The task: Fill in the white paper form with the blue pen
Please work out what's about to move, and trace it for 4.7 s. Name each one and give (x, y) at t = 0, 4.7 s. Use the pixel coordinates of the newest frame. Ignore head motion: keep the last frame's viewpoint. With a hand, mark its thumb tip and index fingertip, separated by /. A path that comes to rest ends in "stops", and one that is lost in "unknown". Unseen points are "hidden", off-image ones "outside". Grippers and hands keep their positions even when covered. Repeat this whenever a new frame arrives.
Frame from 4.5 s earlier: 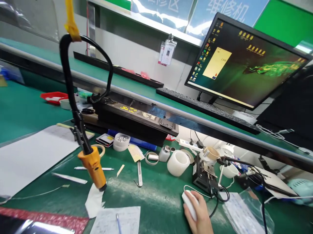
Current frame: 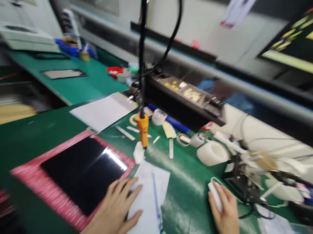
right hand: (212, 196)/(212, 182) (214, 197)/(222, 188)

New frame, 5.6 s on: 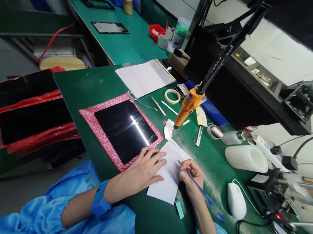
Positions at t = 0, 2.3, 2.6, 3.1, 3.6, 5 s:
blue pen: (201, 190) (186, 187) (194, 187) (194, 186) (194, 186) (195, 188)
right hand: (181, 166)/(179, 171) (172, 169)/(176, 177) (174, 165)/(180, 178) stops

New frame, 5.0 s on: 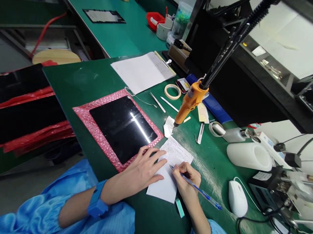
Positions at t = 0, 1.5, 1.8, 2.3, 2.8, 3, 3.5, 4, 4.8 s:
blue pen: (196, 188) (192, 191) (190, 190) (190, 190) (195, 193) (195, 195) (192, 194) (180, 177) (177, 176)
left hand: (162, 175)/(167, 162) (162, 172)/(166, 159) (163, 172)/(166, 158) (162, 173)/(166, 159) (164, 174)/(165, 160) (165, 174)/(166, 160) (163, 164)/(165, 161) (156, 157)/(161, 161) (156, 158)/(161, 160)
right hand: (175, 164)/(182, 179) (171, 165)/(177, 182) (170, 164)/(175, 180) (169, 165)/(174, 180) (173, 164)/(175, 175) (174, 164)/(175, 174) (180, 164)/(177, 169) (183, 163)/(176, 156) (183, 162)/(176, 157)

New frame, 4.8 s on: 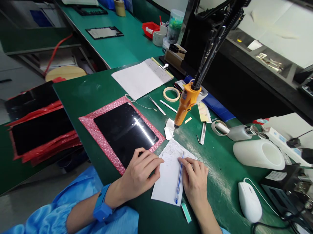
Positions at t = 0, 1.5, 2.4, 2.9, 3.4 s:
blue pen: (180, 178) (183, 175) (179, 171) stops
left hand: (157, 161)/(163, 163) (162, 166)/(164, 170) (160, 188)/(169, 190) (162, 190)/(169, 191) (163, 192)/(167, 194)
right hand: (186, 164)/(179, 159) (182, 164)/(179, 157) (182, 164)/(177, 162) (202, 169)/(199, 168) (229, 186)/(248, 182)

